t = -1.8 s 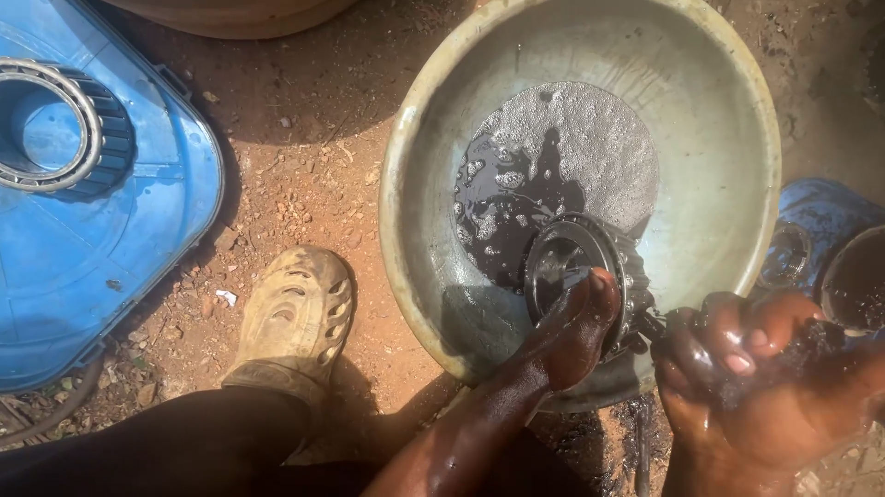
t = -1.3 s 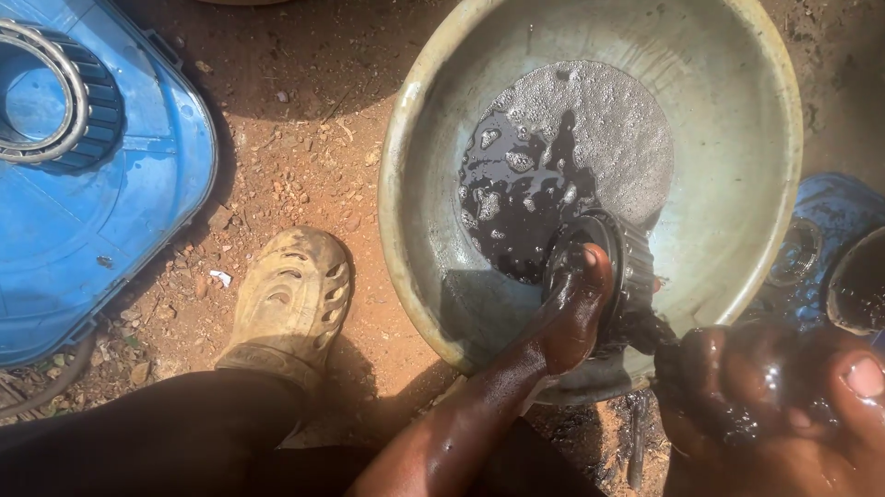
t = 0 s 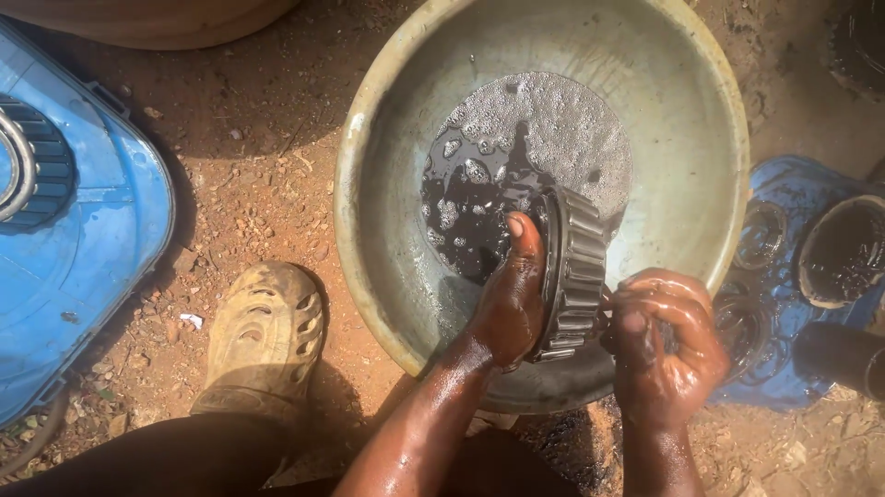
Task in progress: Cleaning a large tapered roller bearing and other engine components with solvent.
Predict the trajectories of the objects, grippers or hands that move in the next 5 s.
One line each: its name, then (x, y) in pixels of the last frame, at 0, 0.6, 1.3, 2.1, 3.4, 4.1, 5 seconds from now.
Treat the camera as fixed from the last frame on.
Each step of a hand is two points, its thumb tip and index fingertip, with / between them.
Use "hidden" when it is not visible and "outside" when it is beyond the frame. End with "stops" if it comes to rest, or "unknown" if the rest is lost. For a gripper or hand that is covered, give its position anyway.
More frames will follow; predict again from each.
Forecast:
large tapered roller bearing: (567, 276) (574, 288) (557, 264) (529, 252) (521, 255) (505, 251) (513, 246)
dark cleaning rag: (661, 335) (611, 215) (634, 258) (635, 237) (626, 259) (640, 275) (604, 263)
left hand: (517, 235)/(585, 236) (568, 302)/(561, 253) (557, 245)/(563, 288) (540, 228)/(559, 289) (537, 220)/(556, 289) (532, 221)/(549, 289) (567, 258)/(564, 272)
right hand: (626, 299)/(621, 292) (619, 212)/(597, 210) (731, 218)/(669, 243) (652, 248)/(657, 211) (631, 247)/(640, 232) (665, 251)/(677, 256) (614, 231)/(603, 245)

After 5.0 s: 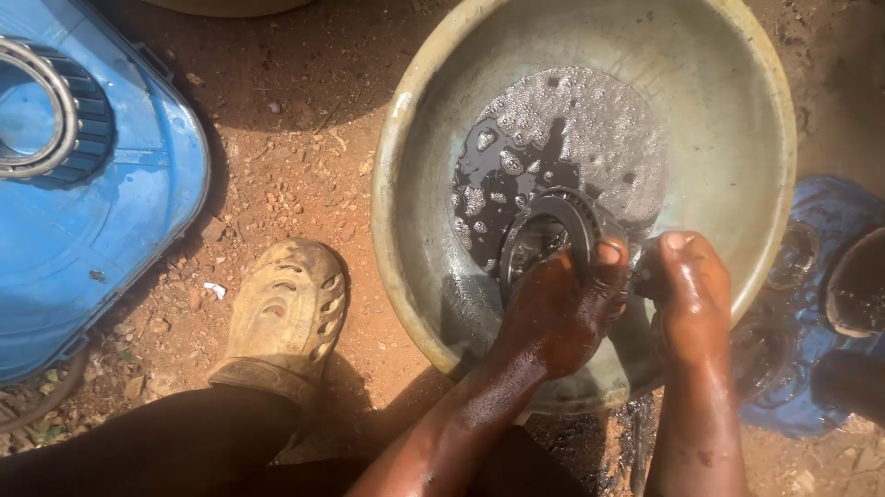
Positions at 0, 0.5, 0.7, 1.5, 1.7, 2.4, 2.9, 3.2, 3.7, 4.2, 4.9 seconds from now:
large tapered roller bearing: (560, 248) (614, 264) (617, 302) (652, 332) (642, 326) (600, 343) (646, 358) (617, 343) (593, 325) (618, 311) (609, 317)
dark cleaning rag: (647, 273) (676, 312) (678, 234) (718, 297) (727, 336) (649, 293) (680, 308) (678, 267) (643, 269) (694, 273) (749, 295)
left hand: (616, 265)/(609, 279) (554, 263)/(576, 259) (583, 317)/(585, 293) (622, 318)/(624, 338) (605, 319)/(609, 309) (565, 303)/(613, 321) (637, 368)/(604, 361) (556, 353)/(608, 322) (547, 337)/(616, 335) (504, 310)/(607, 310) (497, 310)/(602, 326)
right hand: (662, 242)/(648, 255) (637, 291)/(657, 291) (702, 189)/(700, 204) (725, 254)/(709, 262) (742, 287)/(764, 276) (684, 359)/(686, 285) (623, 298)/(639, 269) (611, 272)/(640, 241) (584, 271)/(576, 261) (708, 298)/(623, 302) (778, 310)/(743, 269)

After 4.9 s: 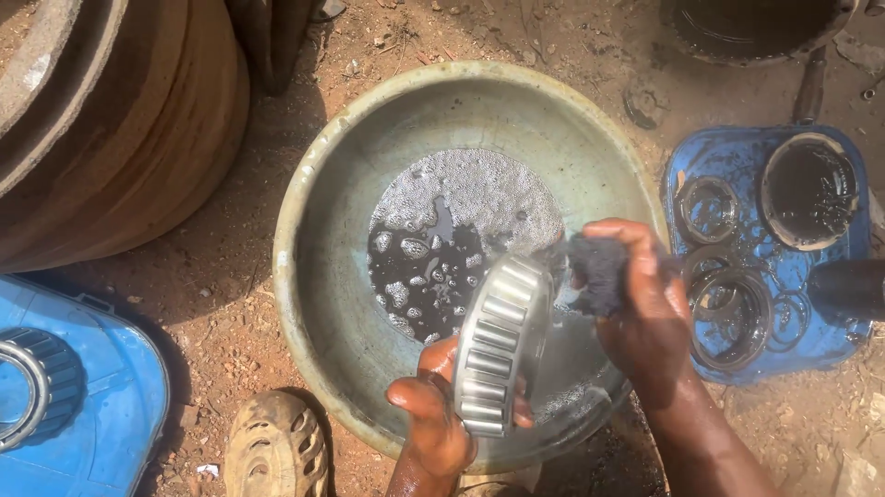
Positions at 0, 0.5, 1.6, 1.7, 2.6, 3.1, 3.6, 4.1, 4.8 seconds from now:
large tapered roller bearing: (501, 345) (482, 331) (512, 337) (525, 352) (539, 360) (541, 385) (512, 354) (494, 329) (497, 328)
dark cleaning rag: (599, 273) (523, 322) (544, 354) (583, 280) hidden hidden (569, 312) (530, 383) (553, 350)
left hand: (393, 391)/(513, 349) (378, 360)/(490, 342) (436, 384)/(531, 348) (449, 389)/(541, 361) (443, 388)/(549, 372) (486, 372)/(525, 381) (397, 377)/(521, 380) (362, 364)/(492, 347) (389, 368)/(501, 350)
right hand: (620, 277)/(587, 254) (535, 337)/(509, 323) (503, 342)/(519, 324) (542, 254)/(543, 268) (539, 262)/(530, 302) (527, 317)/(526, 336) (529, 242)/(522, 273) (548, 325)/(506, 335) (555, 328)/(573, 328)

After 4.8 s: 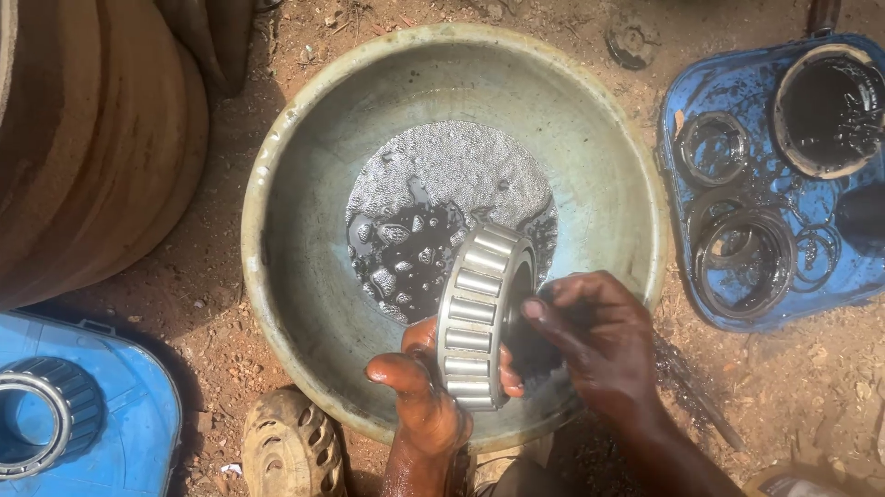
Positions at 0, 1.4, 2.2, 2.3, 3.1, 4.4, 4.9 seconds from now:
large tapered roller bearing: (484, 318) (514, 328) (529, 330) (517, 310) (476, 316) (514, 284) (489, 321)
dark cleaning rag: (550, 331) hidden hidden hidden (583, 312) hidden (548, 399)
left hand: (370, 375)/(495, 337) (437, 422)/(531, 348) (576, 363)/(545, 325) (532, 365)/(517, 327) (429, 375)/(432, 342) (498, 329)/(465, 297) (421, 279)/(487, 283)
right hand: (550, 308)/(570, 306) (497, 304)/(553, 225) (520, 299)/(517, 266) (512, 284)/(537, 222) (625, 263)/(555, 249) (567, 320)/(557, 280) (514, 386)/(538, 328)

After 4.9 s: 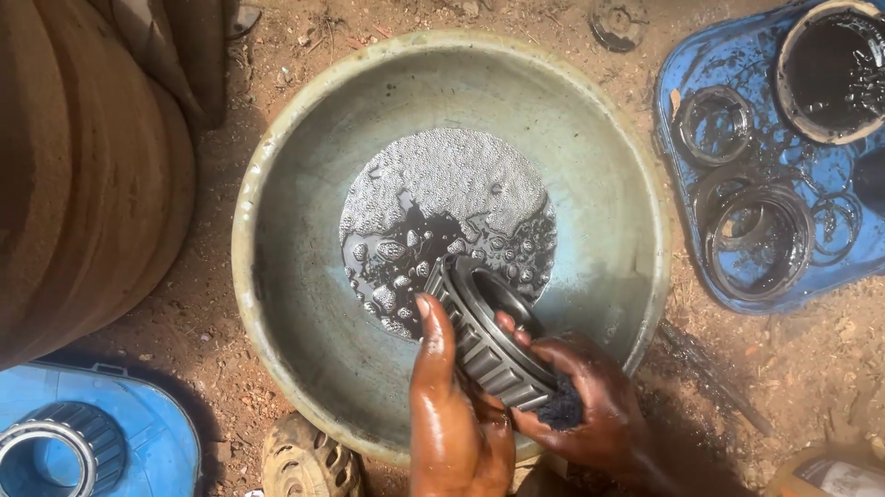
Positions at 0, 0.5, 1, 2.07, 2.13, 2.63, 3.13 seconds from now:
large tapered roller bearing: (491, 334) (465, 318) (500, 355) (461, 307) (462, 306) (446, 296) (465, 367)
dark cleaning rag: (560, 407) hidden hidden (500, 368) (506, 366) (424, 408) (476, 293)
left hand: (413, 303)/(483, 298) (370, 323)/(453, 313) (419, 337)/(489, 335) (498, 379)/(488, 338) (501, 384)/(486, 323) (392, 371)/(448, 324) outside/(490, 406)
right hand: (525, 396)/(545, 334) (556, 301)/(532, 263) (512, 302)/(498, 266) (514, 395)/(501, 371) (522, 379)/(512, 362) (470, 424)/(460, 379) (496, 293)/(468, 292)

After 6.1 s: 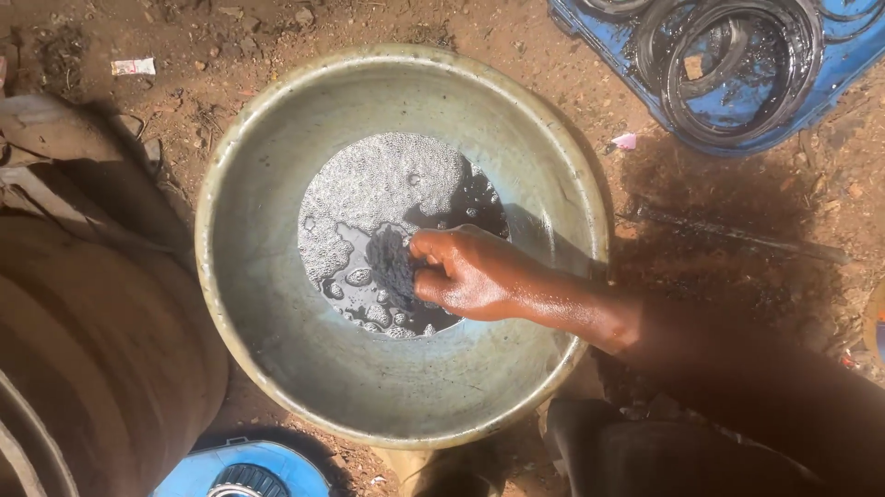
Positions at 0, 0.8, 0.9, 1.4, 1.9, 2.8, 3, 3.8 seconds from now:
dark cleaning rag: (391, 262) (368, 368) (389, 358) (378, 365) (380, 337) (384, 292) (301, 371) (335, 378)
small greasy metal ring: (611, 6) outside outside (517, 32) (356, 361) (312, 383) (307, 388) (327, 391)
left hand: outside/(9, 319) (351, 395)/(357, 342) (374, 404)/(369, 352) (354, 406)/(366, 368) (330, 372)/(343, 370) (287, 382)/(333, 357) (286, 382)/(352, 352) (302, 375)/(373, 358)
right hand: (419, 283)/(419, 264) (559, 36)/(571, 7) (557, 33)/(570, 8) (576, 3)/(587, 55) (417, 296)/(417, 307) (411, 304)/(405, 267) (316, 373)/(293, 343) (344, 386)/(319, 360)

